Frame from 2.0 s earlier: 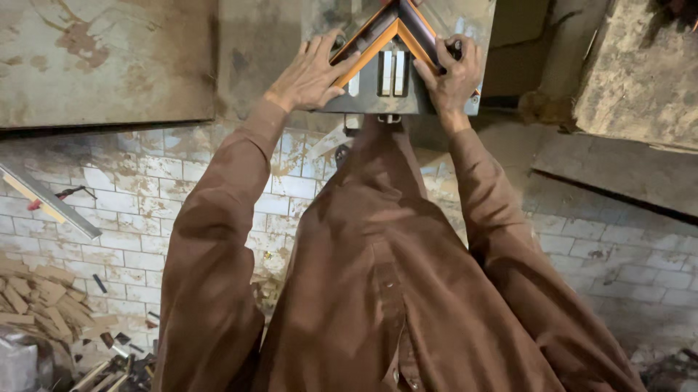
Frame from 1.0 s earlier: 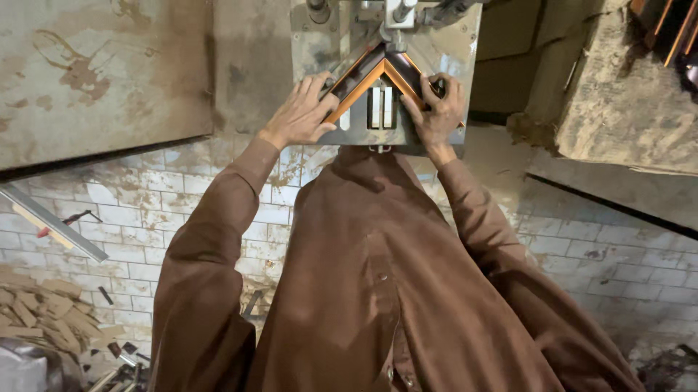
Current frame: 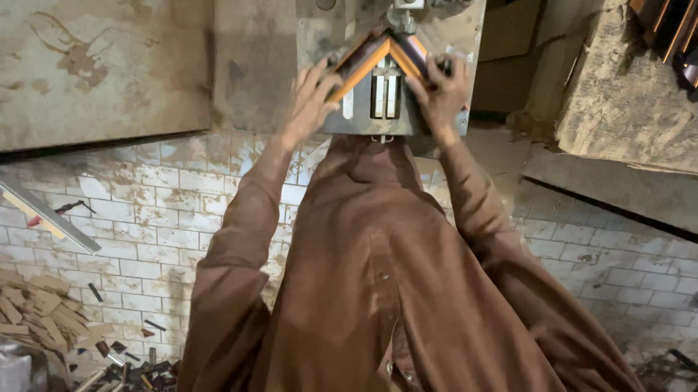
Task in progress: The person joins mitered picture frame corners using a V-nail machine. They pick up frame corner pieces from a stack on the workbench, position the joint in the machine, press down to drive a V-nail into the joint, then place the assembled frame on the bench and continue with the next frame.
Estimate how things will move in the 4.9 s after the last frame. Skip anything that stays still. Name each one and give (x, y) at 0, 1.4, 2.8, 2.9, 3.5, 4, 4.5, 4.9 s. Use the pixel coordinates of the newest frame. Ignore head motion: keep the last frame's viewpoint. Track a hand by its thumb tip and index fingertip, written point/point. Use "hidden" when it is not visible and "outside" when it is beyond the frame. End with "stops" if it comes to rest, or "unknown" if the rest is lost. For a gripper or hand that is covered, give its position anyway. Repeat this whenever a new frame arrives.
L-shaped black and orange frame corner: (388, 41) (392, 9) (535, 64) (633, 69) outside outside stops
left hand: (342, 109)/(342, 84) (345, 90)/(321, 66) (385, 127)/(369, 93) (395, 112)/(387, 79) (397, 73)/(394, 53) outside outside outside
right hand: (406, 77)/(428, 55) (410, 56)/(434, 34) (497, 125)/(533, 114) (569, 121)/(610, 122) outside outside (688, 43)/outside outside

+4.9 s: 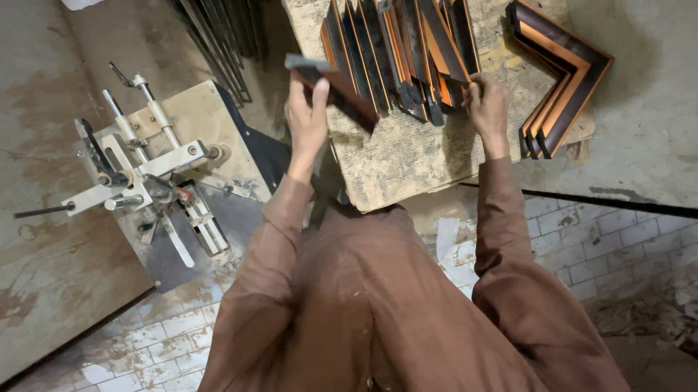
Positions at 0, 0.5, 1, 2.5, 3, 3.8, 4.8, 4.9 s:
long black and orange molding piece: (333, 93) (367, 100) (325, 116) (183, 204) (170, 192) stops
short black and orange molding piece: (445, 46) (449, 32) (445, 35) (260, 190) (225, 165) (217, 181) (218, 176) (216, 175)
left hand: (323, 85)/(313, 71) (361, 127)/(349, 104) (332, 128)/(326, 120) (191, 235)/(175, 218) (185, 215)/(165, 195) (188, 210)/(155, 192) stops
right hand: (470, 83)/(470, 78) (433, 57)/(451, 38) (430, 59)/(443, 37) (286, 208)/(280, 186) (235, 176)/(230, 153) (216, 191)/(222, 165) stops

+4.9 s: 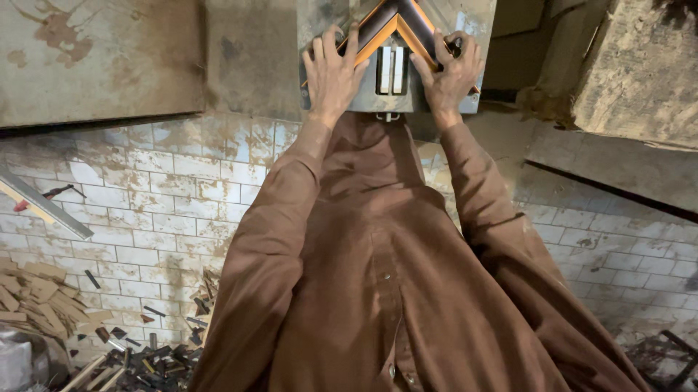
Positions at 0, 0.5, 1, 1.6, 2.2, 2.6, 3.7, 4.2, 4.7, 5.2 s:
long black and orange molding piece: (365, 36) (365, 35) (363, 32) (363, 28) (345, 22) (345, 21) (347, 20) (335, 47) (499, 63) (680, 38)
short black and orange molding piece: (423, 36) (422, 37) (423, 36) (421, 30) (427, 10) (425, 7) (424, 6) (428, 35) (566, 103) outside
left hand: (366, 63)/(353, 22) (362, 67)/(349, 29) (362, 65)/(347, 27) (363, 56)/(348, 18) (334, 51)/(310, 28) (335, 59)/(311, 40) (333, 59)/(308, 45) (340, 64)/(315, 52) (362, 123)/(350, 97) (437, 70)/(443, 46)
right hand: (410, 54)/(437, 31) (405, 63)/(431, 42) (405, 60)/(431, 35) (404, 49)/(434, 22) (407, 22)/outside (405, 24)/outside (403, 29)/(432, 2) (421, 41)/outside (518, 132)/(563, 114) outside

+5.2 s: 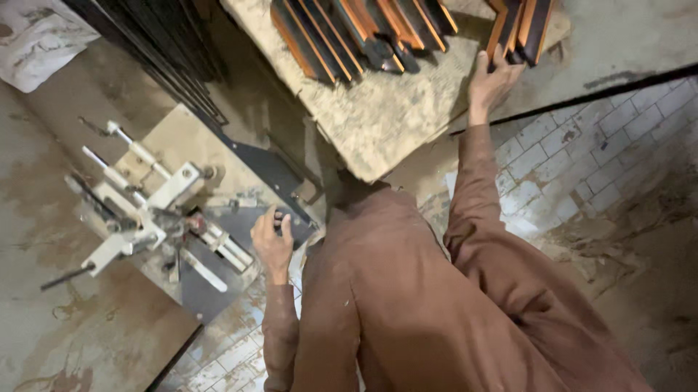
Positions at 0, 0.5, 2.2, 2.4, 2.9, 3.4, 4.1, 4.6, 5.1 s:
long black and orange molding piece: (380, 93) outside hidden outside outside outside hidden hidden hidden
short black and orange molding piece: (502, 30) (493, 28) hidden hidden (464, 14) stops
brown paper packet: hidden hidden outside outside (316, 81) (323, 166) (339, 235) (377, 242) hidden
metal V-nail strip: hidden hidden hidden hidden hidden (310, 195) (297, 265) (268, 271) (237, 296)
left hand: (287, 216)/(276, 204) (276, 200)/(263, 186) (257, 78)/(236, 72) (246, 14)/(215, 10) (300, 110)/(299, 104) (291, 182)/(297, 176) (274, 256)/(287, 249) (256, 267)/(257, 256) (233, 302)/(229, 291)
right hand: (482, 44)/(504, 30) (469, 58)/(482, 45) outside outside (323, 82)/(314, 81) (310, 179)/(316, 153) (324, 241)/(342, 215) (395, 235)/(425, 206) (263, 293)/(260, 283)

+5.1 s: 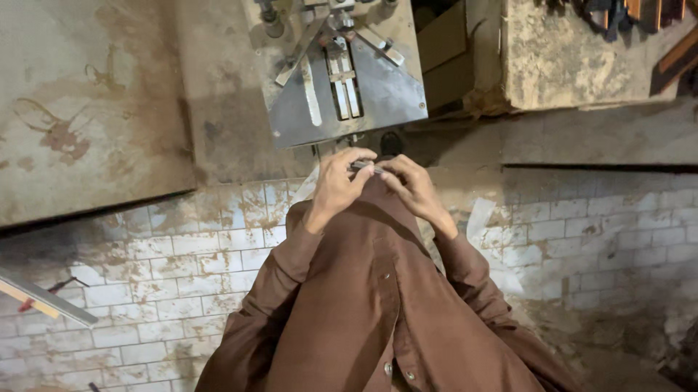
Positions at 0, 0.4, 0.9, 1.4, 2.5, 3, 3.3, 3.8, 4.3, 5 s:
metal V-nail strip: (365, 167) (344, 149) (320, 122) (297, 120) (334, 101) (324, 60) (325, 58) hidden hidden hidden
left hand: (371, 165)/(373, 155) (349, 144)/(355, 143) (326, 122)/(320, 113) (301, 127)/(290, 117) (332, 106)/(324, 101) (333, 68)/(324, 72) (335, 55)/(318, 57) (354, 63)/(349, 55) outside outside
right hand: (382, 180)/(381, 171) (374, 132)/(373, 133) (328, 14)/outside (329, 114)/(338, 61) (338, 130)/(332, 105) (332, 132)/(333, 108) (327, 132)/(331, 106) (351, 121)/(348, 81) outside outside

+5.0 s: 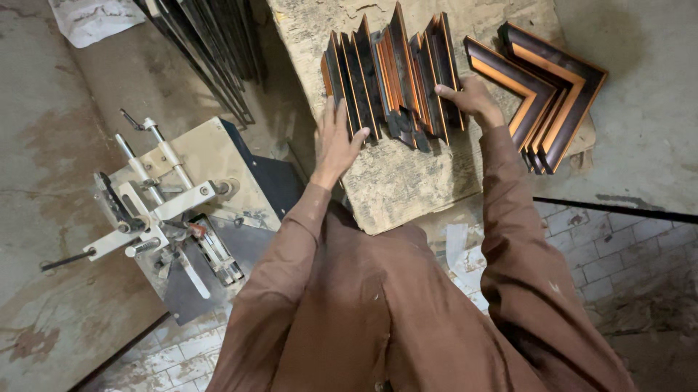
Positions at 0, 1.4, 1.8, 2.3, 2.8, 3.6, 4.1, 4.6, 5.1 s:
long black and orange molding piece: (333, 82) (321, 243) (205, 279) (190, 251) (196, 237) (203, 249) (205, 246) (205, 248) (200, 252)
short black and orange molding piece: (449, 71) (346, 230) (268, 222) (256, 217) (249, 206) (248, 224) (244, 222) stops
left hand: (365, 130)/(342, 100) (312, 240)/(318, 222) (207, 298)/(181, 286) (201, 283)/(189, 269) (208, 261)/(192, 244) (215, 273)/(206, 250) (219, 277)/(206, 252) (220, 280)/(207, 255) (216, 286)/(203, 260)
right hand: (433, 89)/(448, 91) (348, 256)/(339, 215) (285, 254)/(278, 219) (288, 238)/(280, 223) (263, 214)/(256, 196) (254, 229)/(251, 211) (252, 232)/(253, 211) (249, 235)/(251, 215) (250, 238)/(253, 218)

